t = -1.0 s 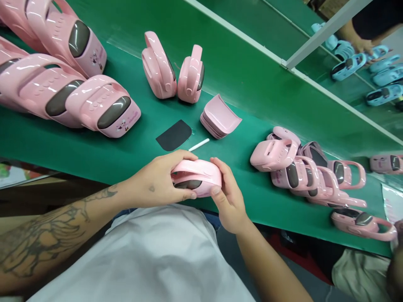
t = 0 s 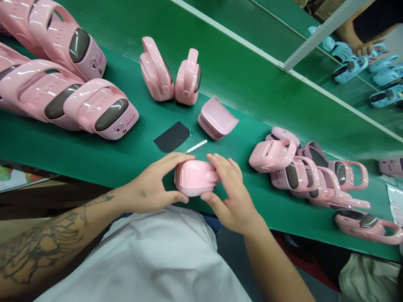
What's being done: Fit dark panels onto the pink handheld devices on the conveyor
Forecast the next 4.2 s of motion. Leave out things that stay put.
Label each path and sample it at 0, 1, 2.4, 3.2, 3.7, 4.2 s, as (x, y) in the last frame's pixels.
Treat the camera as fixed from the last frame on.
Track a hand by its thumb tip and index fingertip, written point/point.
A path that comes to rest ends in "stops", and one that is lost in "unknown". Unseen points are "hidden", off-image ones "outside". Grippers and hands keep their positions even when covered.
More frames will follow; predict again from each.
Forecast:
pink handheld device: (196, 178) (190, 175) (184, 171) (189, 170) (237, 141) (219, 118)
left hand: (190, 198)/(194, 159) (186, 192)/(192, 156) (153, 130)/(181, 148) (159, 146)/(186, 150) (198, 160)/(228, 116) unknown
right hand: (202, 196)/(213, 156) (185, 189)/(187, 157) (178, 198)/(211, 152) (198, 194)/(215, 156) (325, 156)/(257, 112) (224, 134)/(245, 99)

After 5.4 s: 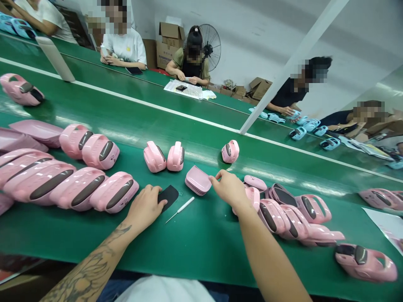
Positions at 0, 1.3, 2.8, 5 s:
pink handheld device: (176, 157) (176, 157) (176, 157) (199, 188)
black panel sheet: (168, 196) (204, 196) (203, 199) hidden
curved pink cover panel: (199, 178) (201, 204) (202, 202) (213, 193)
left hand: (164, 199)/(163, 193) (196, 190)/(201, 188) (198, 192)/(197, 184) (211, 165)/(198, 164)
right hand: (211, 176)/(215, 181) (209, 191)/(212, 195) (221, 192)/(207, 190) (219, 190)/(202, 179)

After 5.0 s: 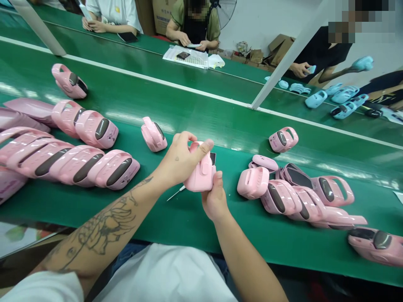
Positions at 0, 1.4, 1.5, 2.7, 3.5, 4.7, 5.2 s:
pink handheld device: (200, 168) (180, 193) (181, 193) (185, 197) (176, 200) (184, 196) (191, 205)
curved pink cover panel: (212, 172) (192, 201) (193, 198) (195, 205) hidden hidden hidden
left hand: (209, 141)/(196, 140) (191, 197)/(192, 169) (193, 202)/(193, 170) (200, 194)/(195, 178) (192, 211)/(185, 178) (184, 209)/(193, 180) (189, 224)/(191, 183)
right hand: (218, 169)/(202, 158) (182, 223)/(197, 174) (185, 222)/(197, 175) (182, 226)/(200, 175) (181, 227)/(183, 198) (199, 212)/(199, 186) (211, 210)/(220, 186)

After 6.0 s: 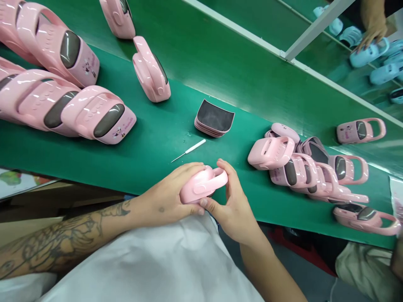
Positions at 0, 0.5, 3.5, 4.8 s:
pink handheld device: (201, 185) (208, 183) hidden (326, 88)
curved pink cover panel with dark lining: (215, 117) (215, 117) (215, 117) (234, 102)
left hand: (203, 208)/(210, 168) (211, 196)/(217, 168) (183, 148)/(188, 142) (218, 81)/(214, 94)
right hand: (200, 199)/(217, 163) (205, 191)/(216, 176) unknown

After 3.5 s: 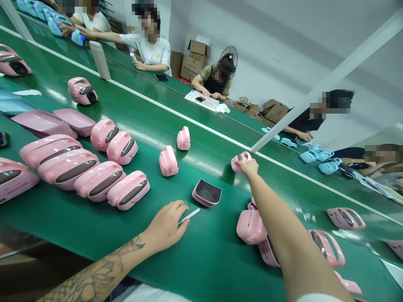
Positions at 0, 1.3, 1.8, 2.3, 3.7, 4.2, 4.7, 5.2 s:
pink handheld device: (184, 139) (184, 139) hidden hidden (214, 196) (204, 220) (203, 220) (204, 225)
curved pink cover panel with dark lining: (207, 191) (224, 188) (248, 185) (250, 186) hidden (208, 229) (207, 232) (207, 239)
left hand: (186, 216)/(190, 211) (215, 174)/(212, 180) unknown

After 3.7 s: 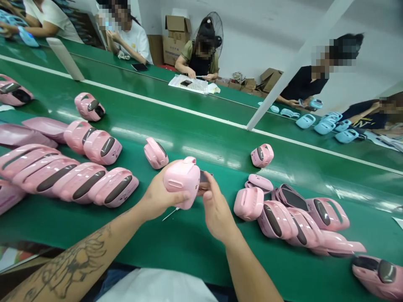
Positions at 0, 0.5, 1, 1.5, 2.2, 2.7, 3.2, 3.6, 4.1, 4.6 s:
pink handheld device: (182, 181) (186, 209) (185, 210) (185, 215) (184, 223) (184, 221) (186, 222) (174, 205) (185, 212) (187, 204)
curved pink cover panel with dark lining: hidden (189, 215) (188, 218) (186, 226) (184, 235) (186, 226) (187, 229) (175, 211) (175, 227) (177, 219)
left hand: (193, 195)/(189, 162) (190, 204)/(196, 190) (192, 208)/(201, 194) (193, 219)/(199, 199) (192, 227)/(188, 196) (185, 220)/(191, 200) (190, 216)/(192, 207) (164, 222)/(169, 180) (168, 216)/(179, 191) (169, 193)/(181, 187)

